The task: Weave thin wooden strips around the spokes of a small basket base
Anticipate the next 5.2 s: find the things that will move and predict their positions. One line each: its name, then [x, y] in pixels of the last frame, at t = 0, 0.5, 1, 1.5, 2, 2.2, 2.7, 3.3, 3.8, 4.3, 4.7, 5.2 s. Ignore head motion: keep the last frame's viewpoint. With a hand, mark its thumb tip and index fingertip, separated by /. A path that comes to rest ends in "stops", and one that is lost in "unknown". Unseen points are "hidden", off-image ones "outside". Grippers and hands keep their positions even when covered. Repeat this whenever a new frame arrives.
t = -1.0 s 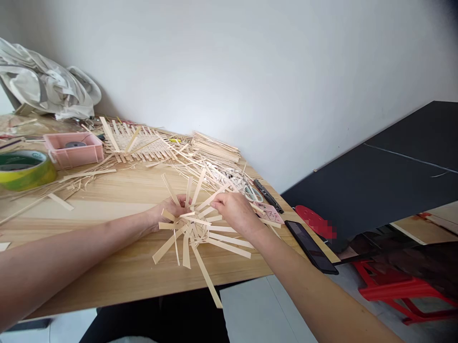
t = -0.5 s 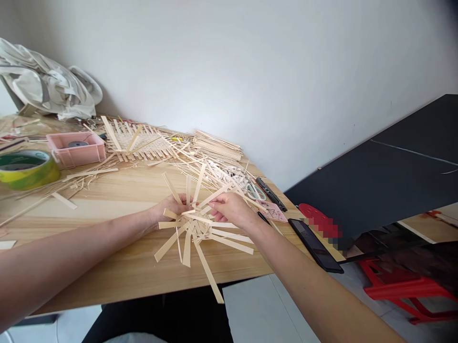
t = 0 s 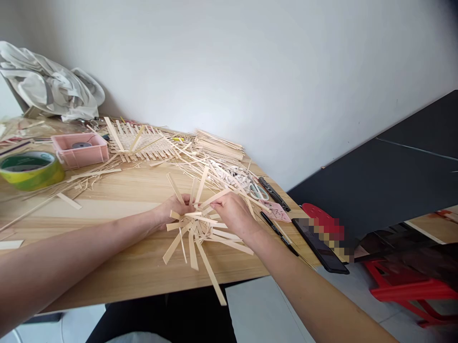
small woven basket base with wooden spokes: [200, 225] [200, 225] [200, 226] [200, 225] [200, 225] [200, 224] [199, 223] [198, 221] [199, 222] [197, 220] [197, 220] [197, 215]
left hand: [203, 212]/[198, 207] [202, 212]/[202, 207] [203, 212]/[201, 210] [203, 213]/[202, 209] [202, 212]/[201, 208] [201, 210]/[200, 207] [200, 209]/[199, 206] [198, 207]/[197, 204] [200, 207]/[200, 204] [202, 206]/[202, 204] [200, 205]/[199, 201] [197, 199]/[195, 196]
right hand: [214, 204]/[212, 212] [209, 204]/[211, 213] [208, 205]/[209, 213] [212, 209]/[207, 209] [211, 207]/[207, 206] [213, 205]/[213, 207] [209, 205]/[206, 208] [205, 202]/[205, 209] [206, 201]/[203, 207] [205, 201]/[209, 207] [201, 200]/[205, 206] [207, 201]/[204, 203]

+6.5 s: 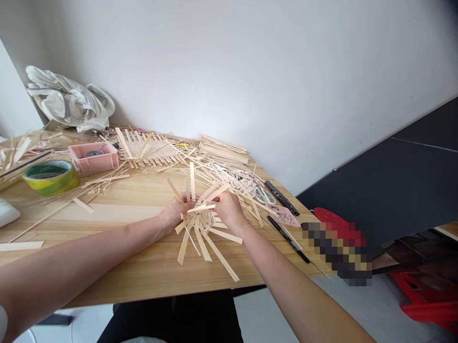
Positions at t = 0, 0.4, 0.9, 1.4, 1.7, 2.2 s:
small woven basket base with wooden spokes: [200, 216] [207, 219] [208, 232] [205, 237] stops
left hand: [200, 202]/[198, 200] [208, 212]/[209, 208] [189, 185]/[189, 186] [192, 201]/[198, 204] [190, 204]/[194, 204] [201, 217]/[208, 204]
right hand: [210, 205]/[206, 206] [219, 207]/[217, 211] [215, 216]/[214, 219] [209, 220]/[203, 223] [206, 223]/[204, 228] [203, 222]/[196, 223]

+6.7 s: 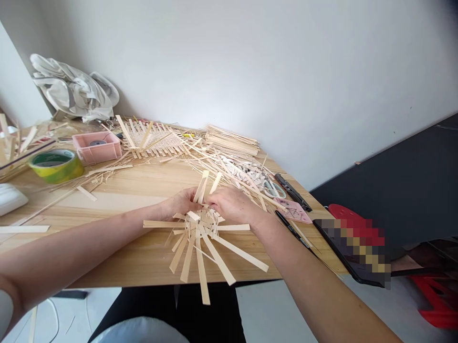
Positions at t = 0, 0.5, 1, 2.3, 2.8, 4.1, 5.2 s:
left hand: [211, 211]/[211, 208] [210, 208]/[209, 207] [207, 204]/[202, 201] [210, 204]/[205, 203] [211, 205]/[207, 205] [213, 211]/[213, 208] [208, 206]/[203, 204]
right hand: [214, 205]/[212, 211] [213, 205]/[214, 212] [273, 185]/[270, 188] [234, 192]/[229, 189] [231, 184]/[226, 181] [250, 183]/[244, 187] [236, 197]/[234, 199]

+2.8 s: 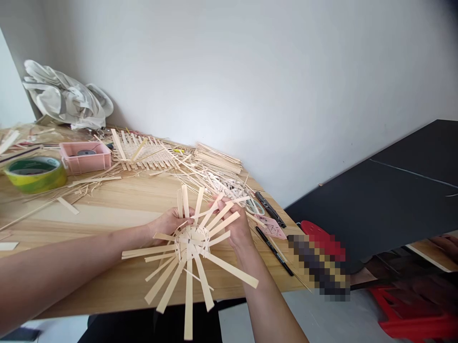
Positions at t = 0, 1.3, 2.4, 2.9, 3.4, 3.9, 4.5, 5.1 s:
right hand: [219, 202]/[214, 198] [235, 201]/[230, 204] [223, 213]/[220, 215] [224, 201]/[224, 203] [229, 217]/[224, 221] [231, 239]/[228, 236] [220, 236]/[207, 232] [211, 238]/[203, 234]

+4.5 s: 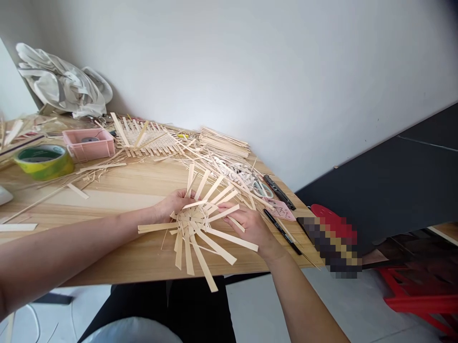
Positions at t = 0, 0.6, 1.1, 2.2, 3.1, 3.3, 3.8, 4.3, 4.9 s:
right hand: [226, 217]/[213, 214] [217, 219]/[209, 215] [222, 212]/[214, 208] [232, 192]/[228, 189] [233, 204]/[232, 201] [229, 217]/[225, 214] [216, 219]/[221, 224] [213, 219]/[215, 222] [225, 217]/[214, 215]

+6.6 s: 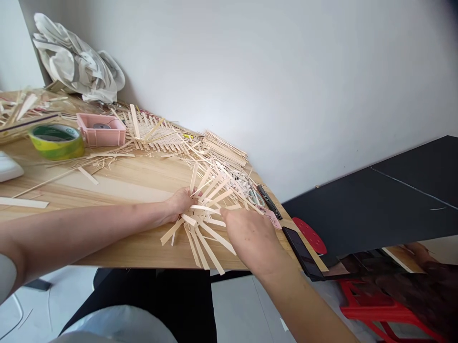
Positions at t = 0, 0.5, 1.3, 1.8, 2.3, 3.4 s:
small woven basket base with wooden spokes: [197, 210] [195, 202] [188, 185] [188, 181] [191, 180] [192, 187]
left hand: [204, 204]/[207, 198] [202, 192]/[199, 188] [189, 177]/[186, 171] [189, 167]/[183, 164] [191, 165]/[182, 166] [184, 182]/[179, 181]
right hand: [239, 228]/[228, 227] [223, 217]/[212, 205] [208, 200]/[199, 190] [199, 185]/[202, 185] [201, 181]/[200, 185] unknown

